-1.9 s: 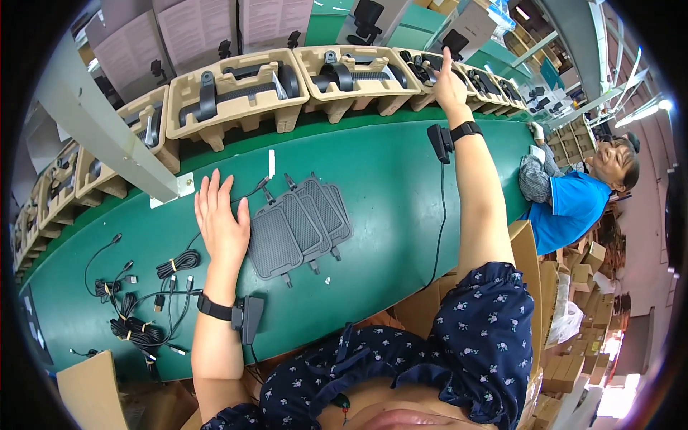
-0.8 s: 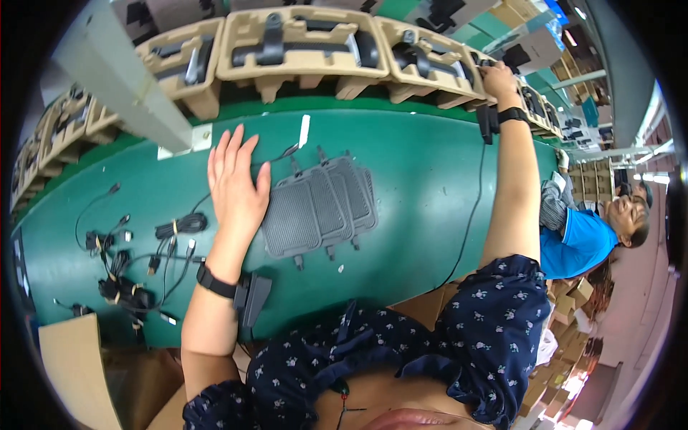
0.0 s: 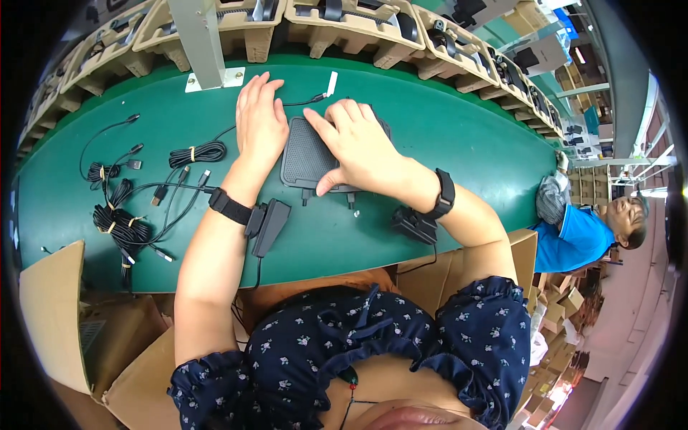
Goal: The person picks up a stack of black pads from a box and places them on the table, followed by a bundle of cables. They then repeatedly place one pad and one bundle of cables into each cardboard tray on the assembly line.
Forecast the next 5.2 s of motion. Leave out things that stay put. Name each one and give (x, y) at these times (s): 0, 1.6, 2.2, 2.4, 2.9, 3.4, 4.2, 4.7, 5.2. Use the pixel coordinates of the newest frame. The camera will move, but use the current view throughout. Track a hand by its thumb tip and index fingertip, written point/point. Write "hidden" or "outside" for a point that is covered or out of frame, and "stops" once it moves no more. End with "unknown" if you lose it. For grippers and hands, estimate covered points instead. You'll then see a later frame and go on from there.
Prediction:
black ribbed pad: (308, 154) (477, 53) (517, 69) stops
coiled black cable: (197, 154) (197, 154) (197, 154) (196, 162) (376, 14) (341, 115) (499, 46) (482, 48) (472, 49)
left hand: (279, 101)/(280, 82) (276, 109)/(285, 90) (312, 96)/(309, 76) (308, 108)/(315, 86) (343, 85)/(339, 63) (347, 125)/(346, 98) (294, 109)/(300, 101) (283, 113)/(288, 103) (275, 112)/(280, 103)
right hand: (325, 182)/(314, 114) (487, 47)/(484, 37) (237, 132)/(232, 108) (210, 175)/(211, 146) (376, 25)/(367, 25) (348, 130)/(336, 101) (500, 43)/(507, 41) (483, 53)/(483, 55) (468, 47)/(468, 51)

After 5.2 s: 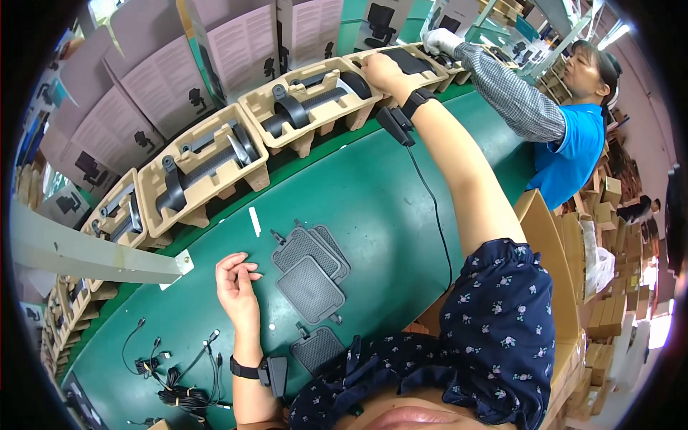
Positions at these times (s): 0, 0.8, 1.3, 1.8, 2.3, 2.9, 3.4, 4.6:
black ribbed pad: (311, 289) (311, 289) (294, 278) (276, 289) (260, 268) (371, 55) (379, 58) hidden
left hand: (244, 266)/(243, 257) (241, 258)/(244, 248) (246, 258)/(248, 248) (235, 258)/(239, 249) (221, 263)/(220, 253) (226, 266)/(225, 260) (234, 259)/(232, 250) (253, 249)/(231, 230)
right hand: (363, 69)/(366, 70) (317, 193)/(312, 167) (319, 288)/(297, 243) (286, 306)/(260, 254) (256, 273)/(257, 236) (375, 38)/(378, 34) (380, 55)/(382, 41) (180, 273)/(173, 263)

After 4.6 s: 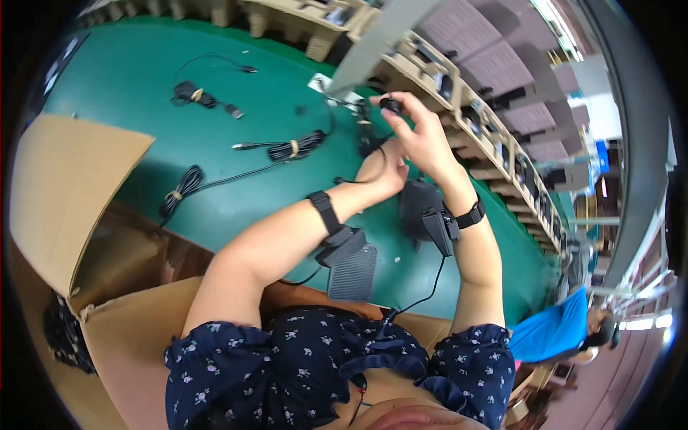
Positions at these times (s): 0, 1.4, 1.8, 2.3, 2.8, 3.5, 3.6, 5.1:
black ribbed pad: (417, 210) (417, 210) (417, 210) (417, 210) (417, 210) (417, 210) (417, 210) (434, 197)
coiled black cable: (391, 105) (408, 196) (544, 172) (518, 164) hidden hidden hidden hidden
coiled black cable: (365, 129) (351, 120) stops
left hand: (407, 166)/(407, 141) (414, 168)/(417, 188) (394, 154)/(394, 152) (384, 148)/(384, 144) (395, 151)/(392, 152) (400, 150)/(398, 151) (398, 148)/(396, 149) (394, 147)/(393, 149)
right hand: (388, 114)/(387, 103) (407, 212)/(420, 167) (539, 174)/(545, 170) (526, 165)/(528, 167) (519, 164)/(523, 164) (532, 175)/(536, 178) (531, 175)/(537, 178) (455, 205)/(457, 194)

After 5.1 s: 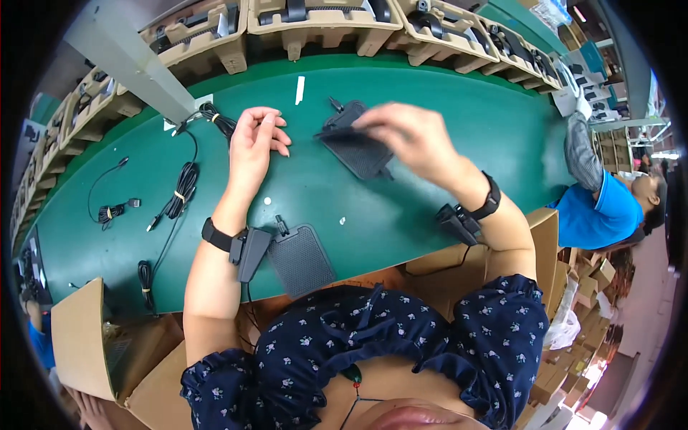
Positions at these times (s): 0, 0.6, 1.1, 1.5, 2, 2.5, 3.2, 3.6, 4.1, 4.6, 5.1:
black ribbed pad: (349, 135) (513, 30) (500, 33) (507, 37) (491, 27) stops
left hand: (272, 115)/(277, 114) (260, 127)/(269, 123) (253, 111)/(266, 107) (120, 75)/(116, 71) (97, 91)/(94, 88) (105, 34)/(96, 35) (186, 43)/(202, 44) (199, 100)/(213, 86) (73, 139)/(74, 128) (75, 150)/(75, 140) (93, 128)/(93, 119)
right hand: (380, 131)/(370, 117) (531, 15)/(527, 6) (511, 14)/(511, 9) (525, 20)/(525, 16) (496, 19)/(507, 13) (294, 77)/(278, 36) (179, 236)/(139, 233) (147, 228)/(123, 207) (142, 138)/(139, 129) (149, 154)/(150, 156) (137, 197)/(141, 198)

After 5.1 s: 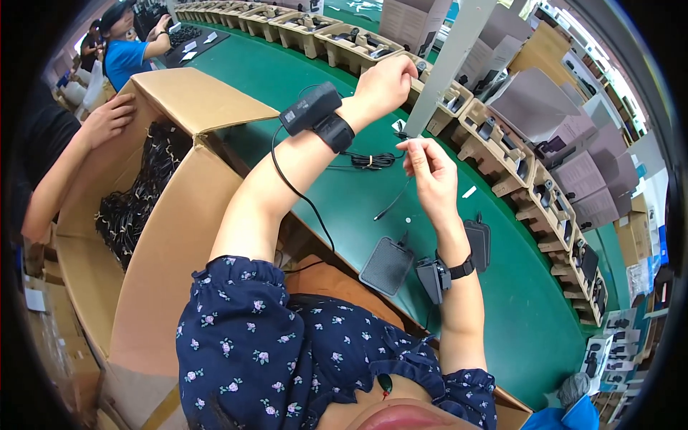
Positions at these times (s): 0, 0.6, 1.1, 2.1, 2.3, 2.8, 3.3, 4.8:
black ribbed pad: (476, 244) (476, 244) (476, 244) (490, 248) (485, 257) (596, 237) (576, 230) (572, 247)
coiled black cable: (437, 173) (437, 173) (437, 173) (437, 173) (437, 173) (437, 173) (437, 173) (416, 169)
left hand: (408, 76)/(411, 73) (425, 112)/(429, 106) (422, 98)/(426, 95) (468, 242)/(478, 215) (482, 230)/(495, 210) (470, 238)/(488, 221) (469, 235)/(486, 222) (383, 188)/(372, 154)
right hand: (414, 145)/(402, 147) (390, 143)/(383, 137) (368, 172)/(382, 151) (461, 269)/(495, 249) (470, 264)/(491, 255) (593, 244)/(596, 245) (574, 235)/(579, 239) (406, 172)/(415, 178)

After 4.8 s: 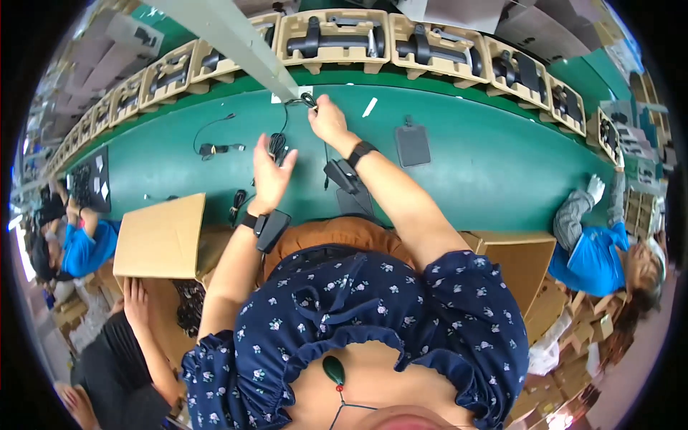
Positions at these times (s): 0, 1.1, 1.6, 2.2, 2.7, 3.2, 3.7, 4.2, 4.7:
coiled black cable: (277, 147) (277, 147) (277, 147) (252, 155) (334, 135) (434, 106) (530, 81) hidden hidden
left hand: (296, 154)/(263, 136) (356, 152)/(353, 146) (294, 184)/(292, 182) (254, 172)/(239, 171) (338, 154)/(312, 129) (395, 152)/(396, 162) (389, 142)/(388, 133) (282, 200)/(279, 198) (240, 205)/(226, 194)
right hand: (304, 111)/(316, 104) (542, 75)/(549, 80) (541, 85)/(543, 86) (479, 94)/(479, 85) (347, 145)/(342, 126) (419, 119)/(414, 109) (536, 76)/(536, 80) (514, 59)/(517, 62) (522, 63)/(527, 62)

